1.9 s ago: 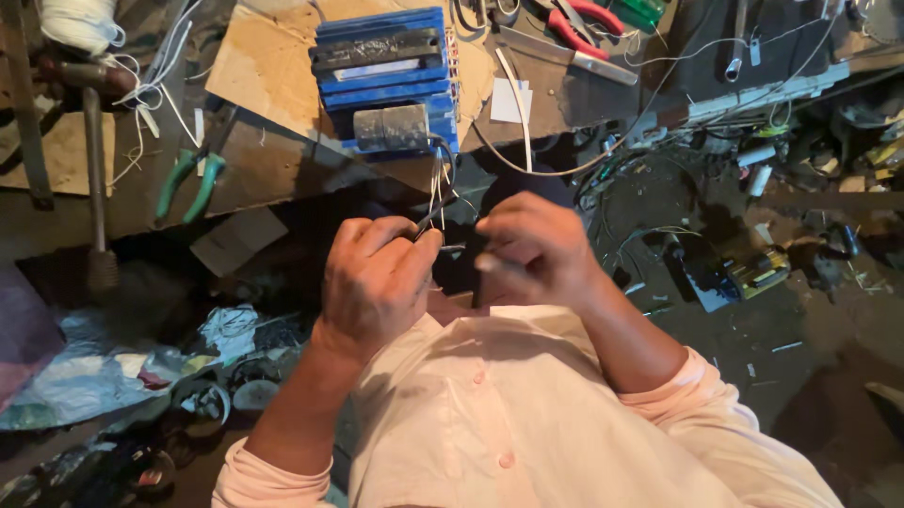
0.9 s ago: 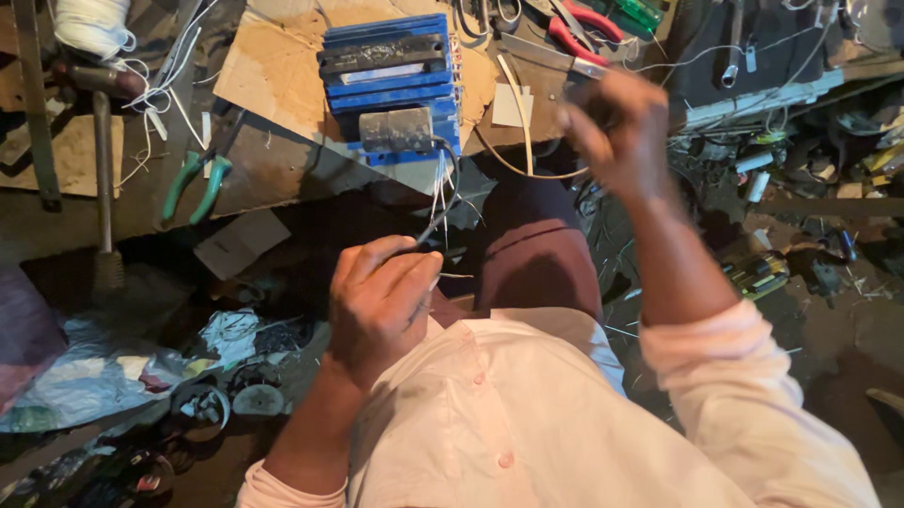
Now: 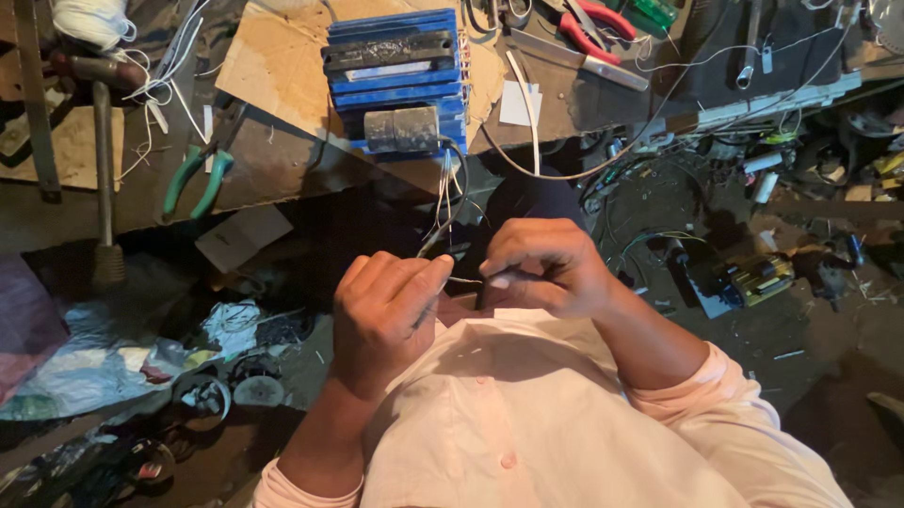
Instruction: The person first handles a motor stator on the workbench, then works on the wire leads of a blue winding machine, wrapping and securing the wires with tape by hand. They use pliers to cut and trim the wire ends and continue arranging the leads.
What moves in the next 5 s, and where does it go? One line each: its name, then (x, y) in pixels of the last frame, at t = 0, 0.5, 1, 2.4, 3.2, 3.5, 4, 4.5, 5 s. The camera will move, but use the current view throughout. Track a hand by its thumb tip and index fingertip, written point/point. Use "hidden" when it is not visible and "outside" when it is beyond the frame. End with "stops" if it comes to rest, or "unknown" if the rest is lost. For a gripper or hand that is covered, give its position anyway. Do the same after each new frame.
teal-handled pliers: (213, 152) (213, 152) (213, 152) (219, 263) (650, 213) (593, 226) (553, 283) (585, 259) (539, 272)
black motor cable: (456, 212) (457, 211) (460, 209) (473, 193) (473, 193) (481, 196) (494, 203) (486, 208) (497, 201)
left hand: (435, 285)/(446, 259) (437, 286)/(451, 259) (452, 288)/(462, 265) (188, 315)/(212, 302) (450, 248)/(442, 220) (470, 248)/(463, 201) (478, 255)/(474, 211) (498, 313)/(509, 299) (498, 263)/(495, 255)
right hand: (492, 285)/(490, 270) (483, 297)/(484, 279) (491, 284)/(494, 275) (501, 305)/(503, 280) (629, 267)/(612, 262) (556, 278)/(562, 257) (506, 332)/(518, 292) (547, 299)/(554, 292) (563, 339)/(517, 275)

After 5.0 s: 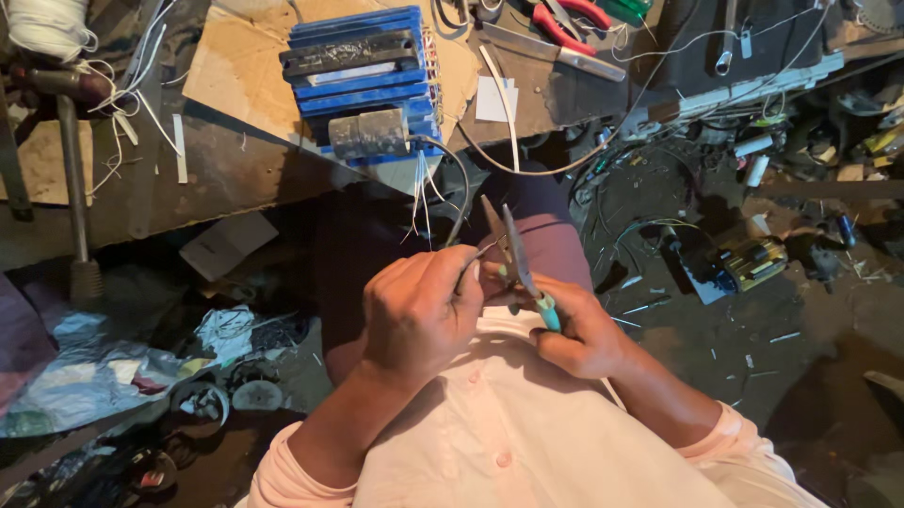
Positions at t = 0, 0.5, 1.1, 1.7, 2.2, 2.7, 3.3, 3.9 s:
teal-handled pliers: (517, 271) (502, 270) (566, 225) (507, 276) (498, 265) (528, 249) (517, 261) (547, 216)
left hand: (475, 264)/(471, 256) (473, 275)/(473, 273) (469, 275)/(474, 264) (475, 261)/(469, 254) (479, 265)/(469, 269) (455, 261)/(455, 259) (476, 247)/(478, 252) (402, 241)/(409, 242)
right hand: (547, 335)/(498, 274) (531, 326)/(501, 302) (571, 294)/(532, 239) (532, 337)/(487, 285) (519, 309)/(499, 296) (561, 310)/(526, 289) (491, 312)/(492, 278) (523, 253)/(519, 237)

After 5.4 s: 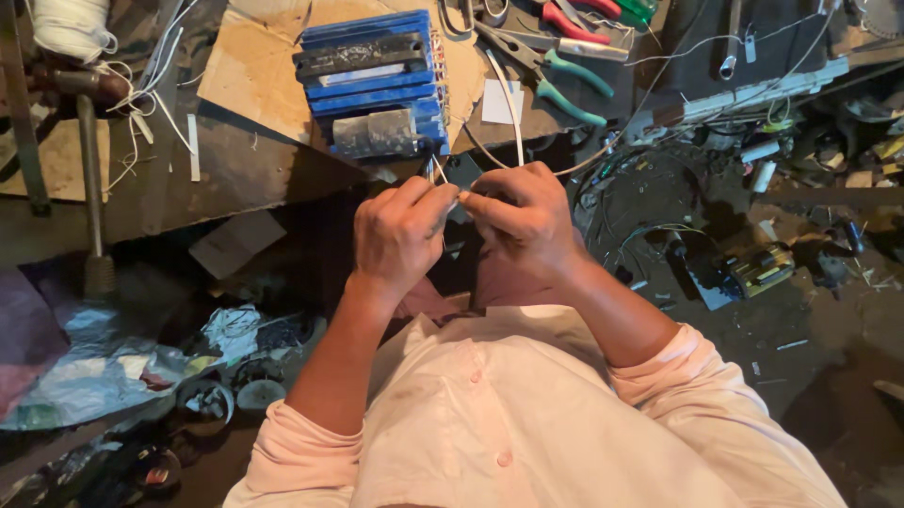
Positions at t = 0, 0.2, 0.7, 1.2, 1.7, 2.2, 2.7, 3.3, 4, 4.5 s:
right hand: (476, 217)/(465, 198) (469, 208)/(465, 190) (473, 202)/(475, 188) (474, 190)/(483, 186) (470, 181)/(473, 191) (488, 204)/(482, 177) (466, 200)/(472, 190) (471, 207)/(470, 186) (470, 204)/(473, 184) (477, 182)/(480, 182)

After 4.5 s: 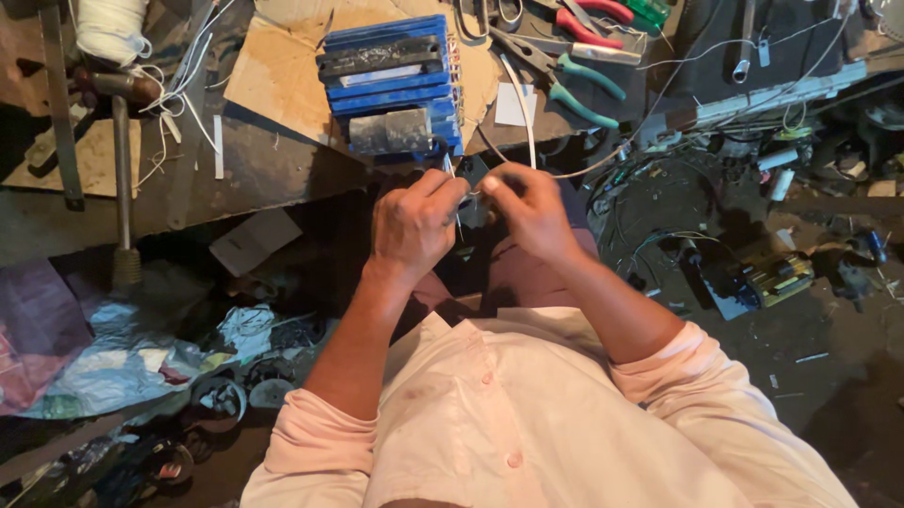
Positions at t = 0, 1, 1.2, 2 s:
right hand: (491, 184)/(494, 185) (481, 208)/(489, 192) (478, 202)/(483, 189) (486, 194)/(493, 177)

